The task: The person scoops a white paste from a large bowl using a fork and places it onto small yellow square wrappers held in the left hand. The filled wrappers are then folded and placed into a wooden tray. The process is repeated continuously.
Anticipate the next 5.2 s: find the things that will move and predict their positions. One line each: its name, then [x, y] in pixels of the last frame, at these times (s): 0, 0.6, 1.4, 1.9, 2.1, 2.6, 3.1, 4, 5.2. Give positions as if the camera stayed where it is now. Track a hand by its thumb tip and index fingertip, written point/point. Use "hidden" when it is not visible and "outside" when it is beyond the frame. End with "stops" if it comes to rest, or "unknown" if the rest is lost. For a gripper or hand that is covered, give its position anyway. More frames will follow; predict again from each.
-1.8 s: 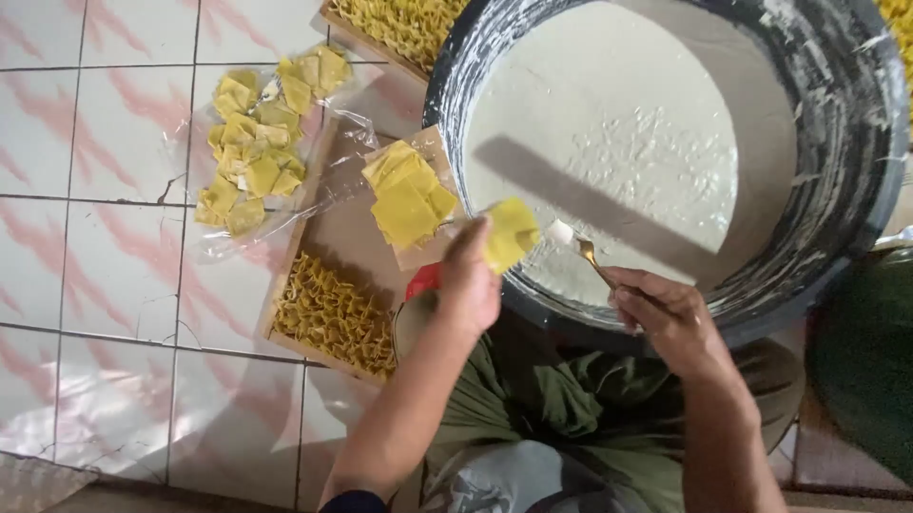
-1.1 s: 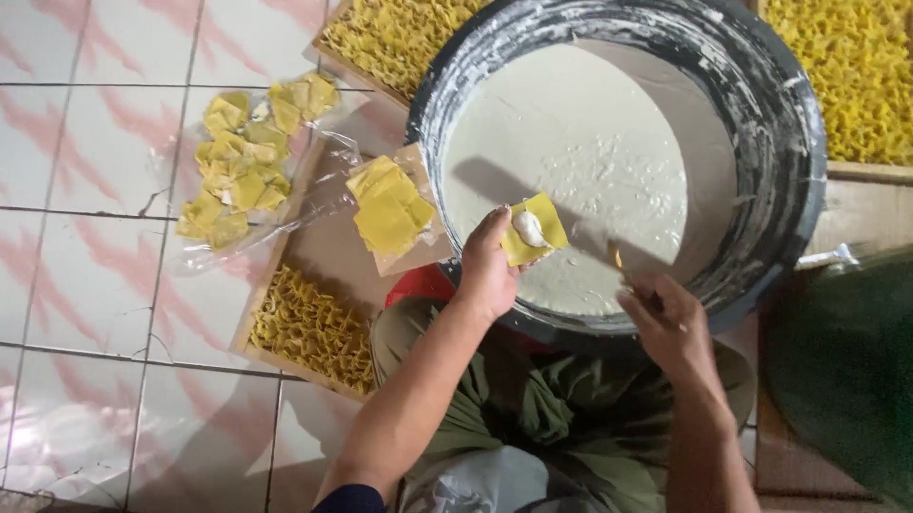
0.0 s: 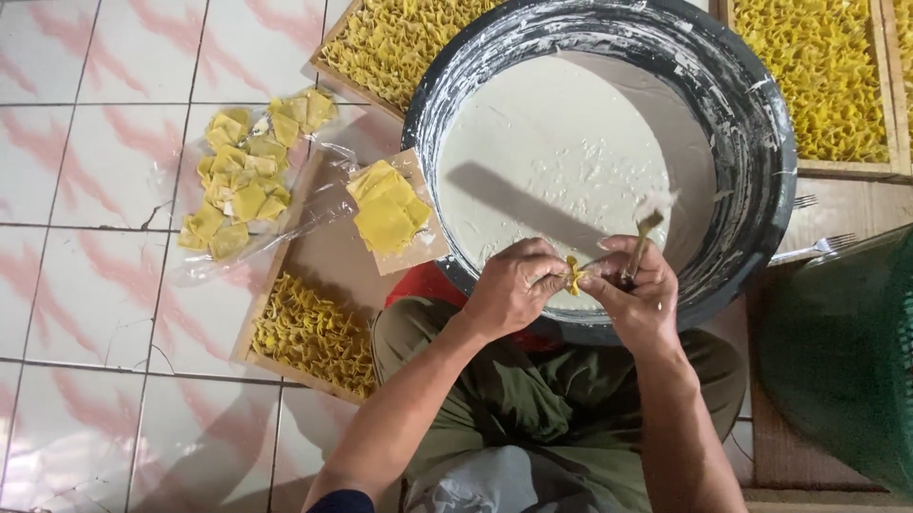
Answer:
gold fork: [641, 239] [615, 218] [625, 242] [630, 255] [631, 259] [629, 229] [622, 226] [534, 292] [553, 254]
yellow square wrapper: [572, 275] [574, 275] [332, 310] hidden hidden hidden hidden hidden hidden
yellow square wrapper: [384, 225] [384, 225] [384, 225] [384, 225] [384, 225] [384, 225] [389, 221] [373, 249] [533, 228]
left hand: [566, 277]/[562, 277] [565, 298]/[584, 290] [330, 309]/[336, 309] [362, 340]/[364, 340] [348, 325]/[351, 327] [409, 238]/[400, 222] [368, 227]/[370, 221] [349, 240]/[350, 235] [498, 218]/[510, 217]
right hand: [579, 280]/[604, 243] [581, 284]/[595, 245] [635, 274]/[630, 286] [630, 275]/[623, 289] [610, 275]/[623, 258] [598, 277]/[615, 259] [613, 269]/[606, 255] [555, 299]/[537, 289] [563, 294]/[569, 270]

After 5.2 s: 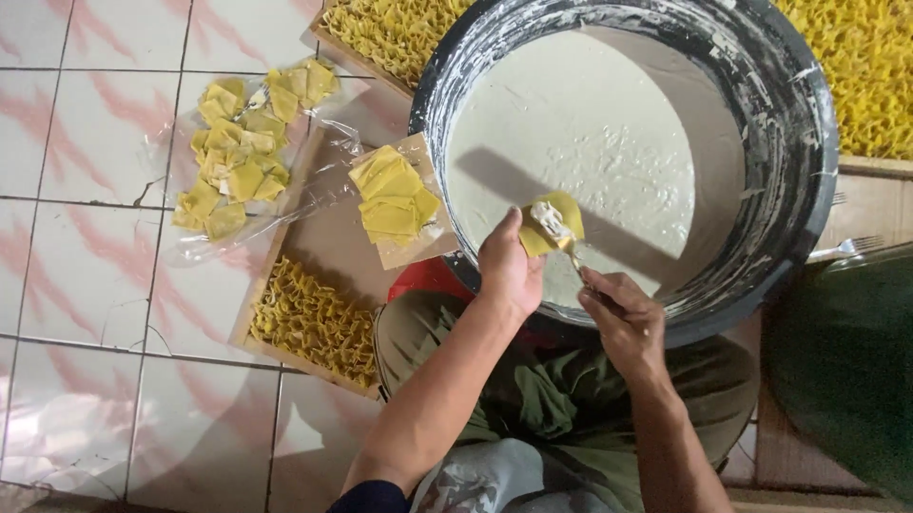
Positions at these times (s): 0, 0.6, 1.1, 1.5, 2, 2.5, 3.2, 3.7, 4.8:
gold fork: [571, 254] [624, 231] [649, 215] [660, 235] [633, 217] [642, 251] [649, 255] [638, 229] [599, 224]
yellow square wrapper: [551, 224] [553, 243] [581, 254] [591, 266] [453, 247] [325, 229] hidden hidden hidden
left hand: [513, 212]/[525, 210] [531, 226]/[538, 235] [572, 281]/[566, 248] [582, 272]/[580, 268] [567, 290]/[602, 266] [328, 258]/[321, 241] [350, 290]/[354, 291] [340, 273]/[341, 266] [380, 215]/[383, 217]
right hand: [580, 297]/[588, 272] [595, 272]/[604, 250] [601, 260]/[611, 245] [595, 274]/[614, 247] [589, 283]/[601, 251] [625, 265]/[634, 246] [630, 272]/[636, 259] [615, 277]/[623, 262] [586, 267]/[577, 264]

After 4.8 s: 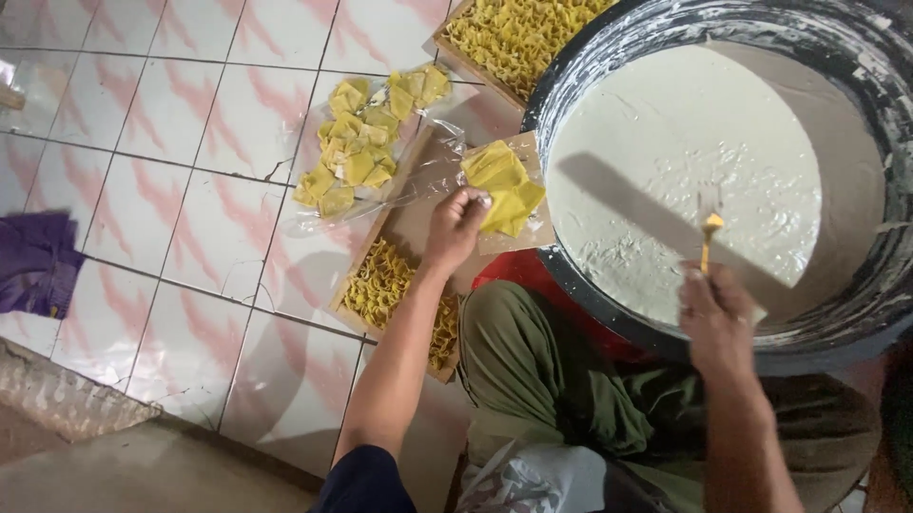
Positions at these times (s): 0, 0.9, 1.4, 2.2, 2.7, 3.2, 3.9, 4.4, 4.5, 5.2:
gold fork: [709, 232] [564, 169] [534, 164] [578, 161] [590, 164] [668, 179] [690, 212] [631, 291] [630, 285] [652, 263]
yellow square wrapper: [506, 204] [476, 184] [494, 203] [547, 205] [558, 215] [620, 245] [586, 242] [538, 227] [538, 227] [546, 227]
left hand: [486, 202]/[488, 205] [444, 196]/[446, 197] [466, 198]/[464, 196] [485, 194]/[492, 199] [559, 230]/[548, 204] [615, 241]/[615, 229] [598, 225]/[591, 227] [543, 211]/[545, 215] [540, 212]/[543, 216] [531, 211]/[539, 214]
right hand: [689, 275]/[679, 271] [530, 222]/[544, 212] [503, 201]/[514, 201] [557, 196]/[553, 208] [574, 208]/[572, 218] [644, 232]/[642, 231] [700, 251]/[688, 230] [654, 297]/[642, 288] [657, 291]/[647, 292] [685, 298]/[669, 275]

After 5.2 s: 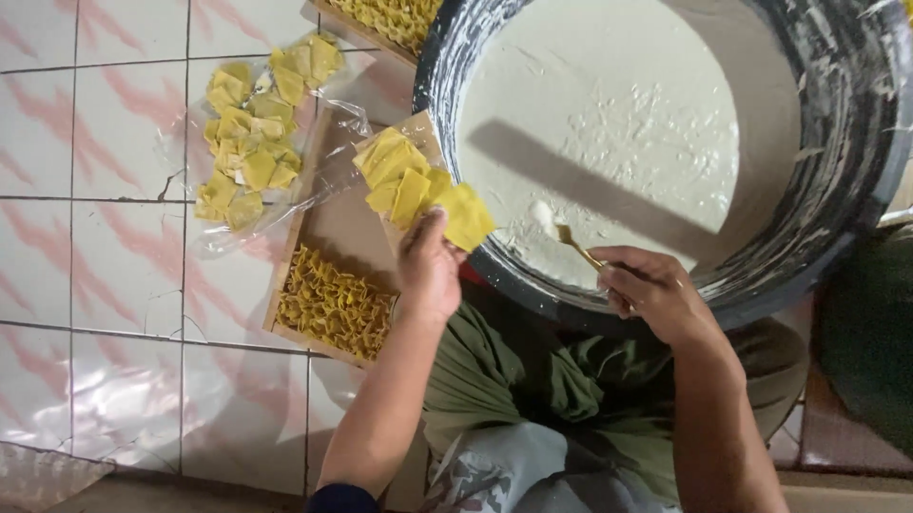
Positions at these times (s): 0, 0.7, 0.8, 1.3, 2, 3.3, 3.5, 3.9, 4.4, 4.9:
gold fork: [573, 242] [641, 259] [654, 248] [692, 212] [705, 242] [654, 225] [649, 217] [631, 222] hidden hidden
yellow square wrapper: [462, 217] [565, 209] [562, 213] [606, 259] [627, 262] [599, 280] [593, 274] [409, 283] [237, 292] hidden
left hand: [434, 211]/[444, 211] [536, 188]/[551, 197] [535, 192]/[546, 201] [590, 249]/[598, 243] [612, 275]/[611, 252] [587, 282]/[599, 266] [572, 293]/[615, 289] [541, 285]/[576, 292] [236, 303]/[232, 295] [380, 283]/[386, 283]
right hand: [609, 276]/[592, 251] [675, 293]/[668, 274] [683, 286]/[682, 271] [635, 265]/[644, 257] [652, 268]/[651, 259] [610, 284]/[651, 253] [607, 286]/[647, 250] [619, 274]/[640, 258] [716, 254]/[715, 254] [708, 255]/[693, 260]

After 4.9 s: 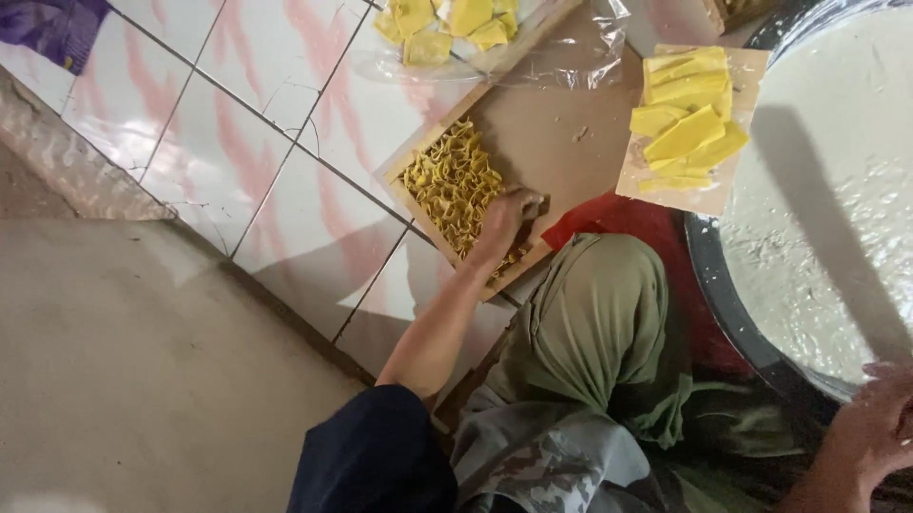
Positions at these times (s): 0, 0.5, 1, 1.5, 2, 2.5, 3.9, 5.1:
gold fork: hidden hidden outside outside outside outside hidden [865, 317]
yellow square wrapper: hidden hidden hidden hidden hidden [712, 142] [788, 245] [797, 238]
left hand: [537, 205]/[542, 209] [532, 233]/[539, 226] [519, 238]/[524, 232] [679, 80]/[696, 53] [673, 63]/[677, 63] [677, 122]/[689, 112] [785, 252]/[777, 239] [788, 204]/[793, 210]
right hand: [898, 382]/[873, 376] [912, 364]/[893, 356] outside/[903, 354] outside/[890, 364] [901, 367]/[869, 370] [912, 365]/[879, 363] [900, 387]/[875, 350] [886, 379]/[888, 350]

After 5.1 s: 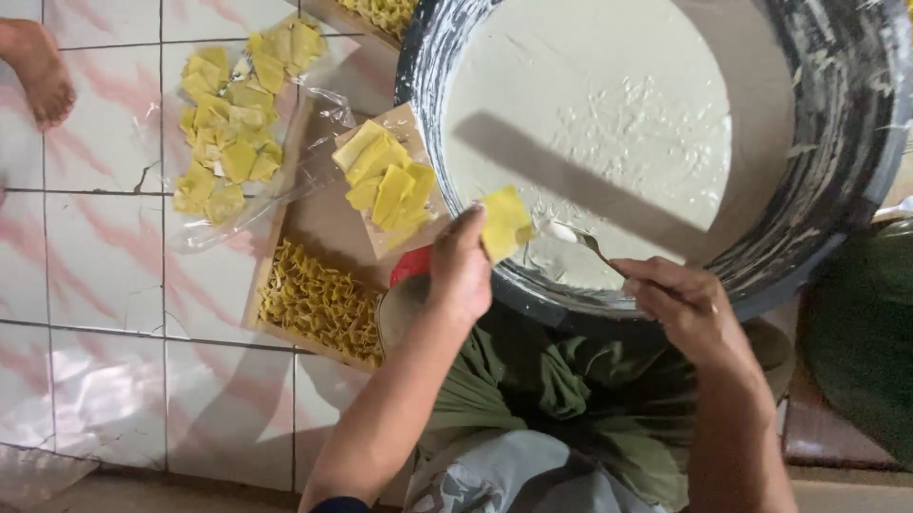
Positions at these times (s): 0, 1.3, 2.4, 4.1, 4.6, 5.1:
gold fork: [593, 248] [645, 225] [657, 239] hidden [680, 224] [658, 214]
yellow square wrapper: [505, 224] [569, 257] [589, 291] hidden hidden hidden
left hand: [477, 207]/[492, 205] [546, 226]/[557, 238] [578, 295]/[593, 268] [304, 223]/[300, 229] [289, 239]/[294, 242] [403, 211]/[390, 193]
right hand: [633, 287]/[622, 264] [593, 268]/[606, 248] [596, 292]/[638, 261] unknown

